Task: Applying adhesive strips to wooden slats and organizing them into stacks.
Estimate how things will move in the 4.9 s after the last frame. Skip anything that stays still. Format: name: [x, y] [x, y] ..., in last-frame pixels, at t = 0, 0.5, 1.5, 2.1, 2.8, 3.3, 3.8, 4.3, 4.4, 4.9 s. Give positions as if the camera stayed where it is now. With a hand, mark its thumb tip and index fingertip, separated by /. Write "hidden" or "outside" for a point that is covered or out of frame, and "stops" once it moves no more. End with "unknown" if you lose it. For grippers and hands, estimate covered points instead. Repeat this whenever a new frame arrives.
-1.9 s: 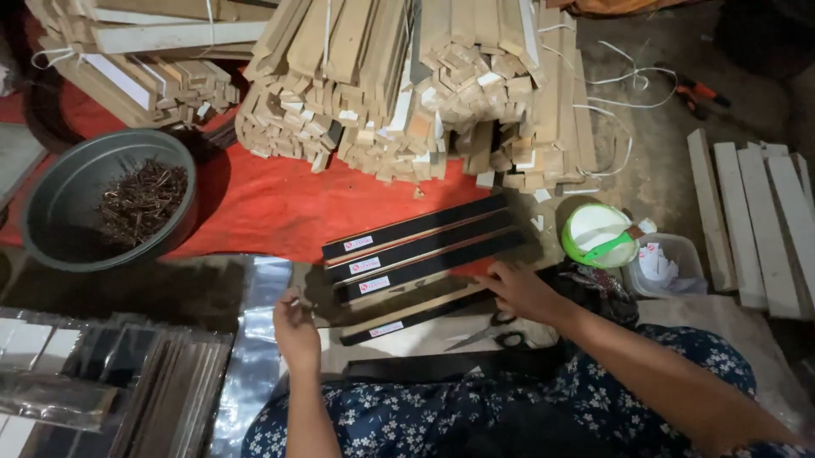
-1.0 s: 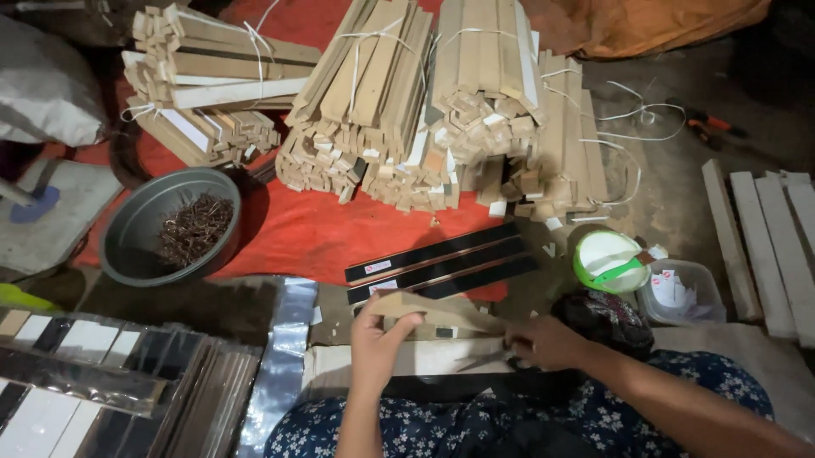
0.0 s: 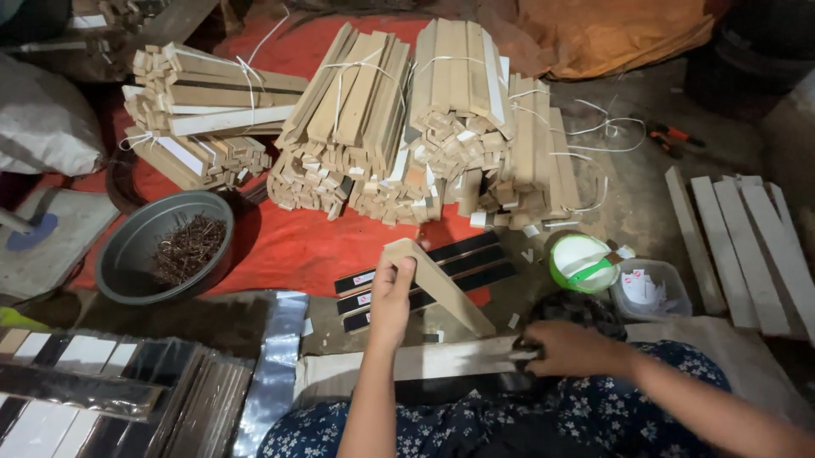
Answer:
black-handled scissors: [512, 355] [575, 277] [572, 291] [554, 330] [526, 344] [531, 343] [516, 339] [514, 321] [533, 310] [579, 290]
black-faced wooden slat with label: [439, 288] [500, 295] [520, 301] [437, 321] [398, 350] [428, 345] stops
black-faced wooden slat with label: [430, 296] [430, 296] [430, 296] [430, 296] [430, 296] [430, 296] [435, 293] [469, 270] [488, 269] [534, 262]
left hand: [409, 261]/[417, 248] [494, 275]/[499, 247] [531, 302]/[548, 262] [402, 319]/[395, 304] [303, 376]/[291, 350] [340, 348]/[341, 327] [367, 340]/[355, 318] [464, 294]/[444, 264] [490, 292]/[477, 260] [555, 271]/[535, 245]
right hand: [535, 368]/[535, 350] [615, 322]/[621, 278] [605, 324]/[617, 302] [586, 337]/[578, 315] [549, 352]/[540, 334] [542, 354]/[531, 341] [533, 344]/[518, 330] [535, 362]/[549, 329] [553, 352]/[568, 324] [604, 335]/[621, 325]

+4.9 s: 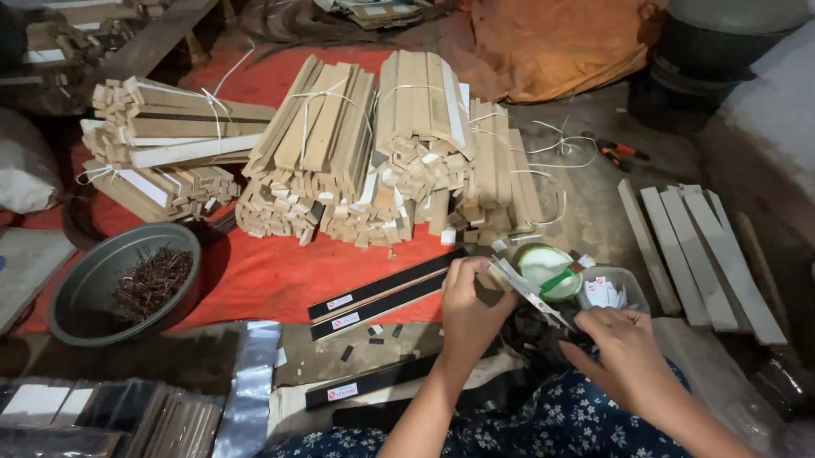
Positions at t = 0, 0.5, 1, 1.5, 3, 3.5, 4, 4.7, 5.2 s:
black-handled scissors: [540, 305] [541, 303] [545, 297] [460, 397] [473, 310] [497, 306] [503, 307] [495, 300] [492, 299]
black-faced wooden slat with label: [492, 282] [496, 284] [444, 281] [408, 328] [398, 327] stops
black-faced wooden slat with label: [388, 303] [388, 303] [388, 303] [388, 303] [428, 293] [452, 284] [462, 286] [456, 288] [457, 291]
left hand: [513, 289]/[492, 266] [517, 293]/[491, 266] [448, 297]/[422, 275] [324, 368]/[316, 369] [450, 304]/[429, 281] [473, 296]/[455, 270] [480, 297]/[469, 272] [475, 301]/[462, 275] [474, 303]/[460, 276]
right hand: [566, 349]/[581, 338] [565, 342]/[575, 339] [567, 346]/[562, 310] [478, 407]/[470, 386] [489, 349]/[510, 326] [514, 343]/[532, 329] [520, 343]/[535, 331] [513, 340]/[529, 321] [514, 338]/[527, 327]

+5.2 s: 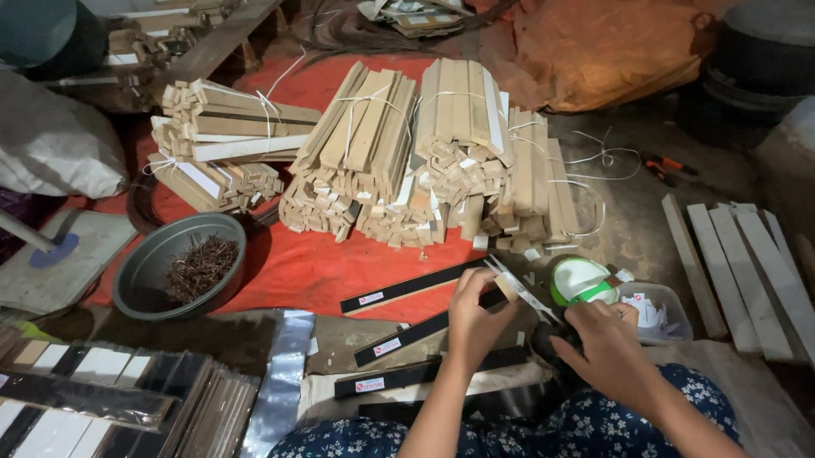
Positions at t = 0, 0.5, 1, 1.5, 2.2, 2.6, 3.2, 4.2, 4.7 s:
black-handled scissors: [532, 302] [535, 301] [530, 306] [480, 403] [483, 355] [528, 299] [571, 289] [560, 278] [565, 277]
black-faced wooden slat with label: [499, 290] [502, 292] [456, 279] [431, 310] [422, 304] stops
black-faced wooden slat with label: [418, 285] [418, 285] [418, 285] [418, 285] [427, 273] [490, 266] [532, 260] [533, 269] [523, 273]
left hand: [516, 302]/[503, 275] [524, 306]/[507, 275] [459, 295]/[437, 269] [347, 338]/[342, 327] [371, 308]/[364, 288] [497, 282]/[486, 252] [546, 272]/[532, 241] [550, 279]/[539, 250] [540, 284]/[529, 254]
right hand: [554, 341]/[569, 332] [553, 336]/[566, 326] [553, 351]/[549, 323] [508, 419]/[502, 392] [499, 378]/[506, 361] [538, 340]/[558, 314] [578, 321]/[590, 308] [571, 314]/[587, 302] [578, 319]/[590, 304]

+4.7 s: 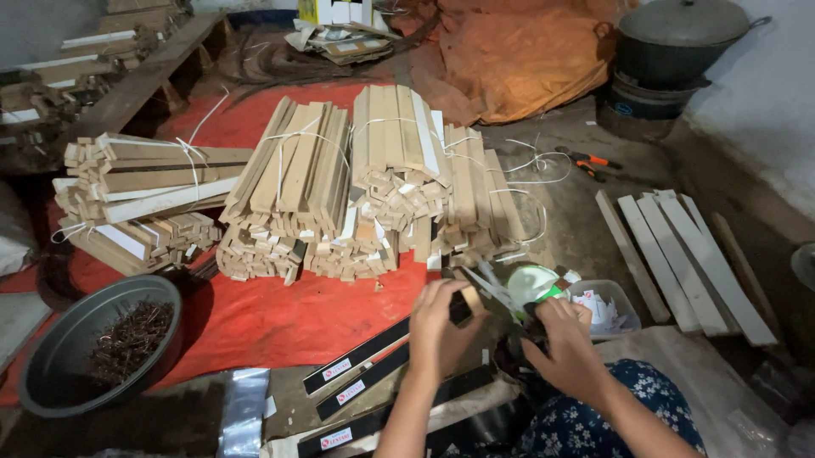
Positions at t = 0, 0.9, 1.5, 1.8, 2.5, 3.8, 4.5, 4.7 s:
black-faced wooden slat with label: [388, 415] [388, 415] [388, 415] [388, 415] [388, 415] [371, 402] [389, 379] [381, 381]
black-faced wooden slat with label: [463, 305] [378, 315] [374, 323] stops
clear plastic sleeve: hidden hidden outside outside outside outside [229, 441] [246, 425]
left hand: [482, 315]/[467, 285] [303, 367]/[307, 365] outside outside outside outside [216, 432]/[220, 407] [229, 422]/[235, 400]
right hand: [525, 343]/[534, 325] [490, 446]/[492, 444] [405, 427]/[414, 420] outside outside [434, 346]/[411, 336] [463, 403]/[450, 365] [457, 408]/[447, 369]

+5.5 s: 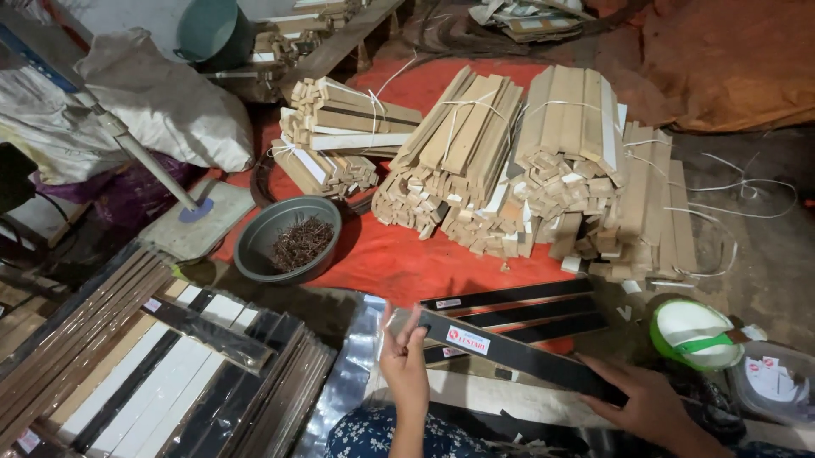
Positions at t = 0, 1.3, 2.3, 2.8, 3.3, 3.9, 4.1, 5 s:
black-faced wooden slat with label: [520, 356] [562, 365] [561, 347] [556, 341] [461, 296] [226, 358] [139, 363] [74, 353]
clear plastic sleeve: [405, 331] [536, 264] [566, 268] [556, 318] [456, 292] [227, 356] [143, 363] [72, 356]
left hand: [422, 330]/[385, 304] [555, 315]/[552, 312] [547, 390]/[545, 360] [554, 359]/[549, 339] [485, 318]/[467, 293] [239, 387]/[224, 345] [155, 380]/[152, 347] [85, 361]/[73, 344]
right hand: [590, 403]/[582, 354] [555, 260]/[528, 252] [581, 237]/[555, 241] [559, 274]/[544, 265] [496, 361]/[509, 303] [275, 355]/[246, 334] [232, 349]/[199, 340] [313, 451]/[300, 450]

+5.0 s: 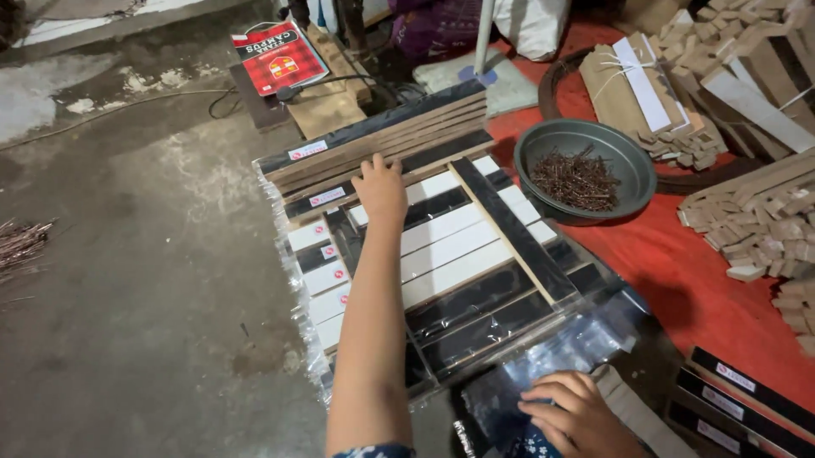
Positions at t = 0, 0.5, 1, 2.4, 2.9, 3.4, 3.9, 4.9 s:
black-faced wooden slat with label: [758, 457] [758, 457] outside outside outside outside outside outside
clear plastic sleeve: hidden hidden [506, 363] [774, 404] [783, 403] outside outside outside
left hand: [393, 186]/[393, 165] [526, 405]/[518, 411] [450, 386]/[440, 383] [787, 391]/[797, 383] outside/[796, 372] outside outside outside
right hand: [537, 427]/[524, 413] [696, 435]/[698, 431] outside outside outside outside outside outside

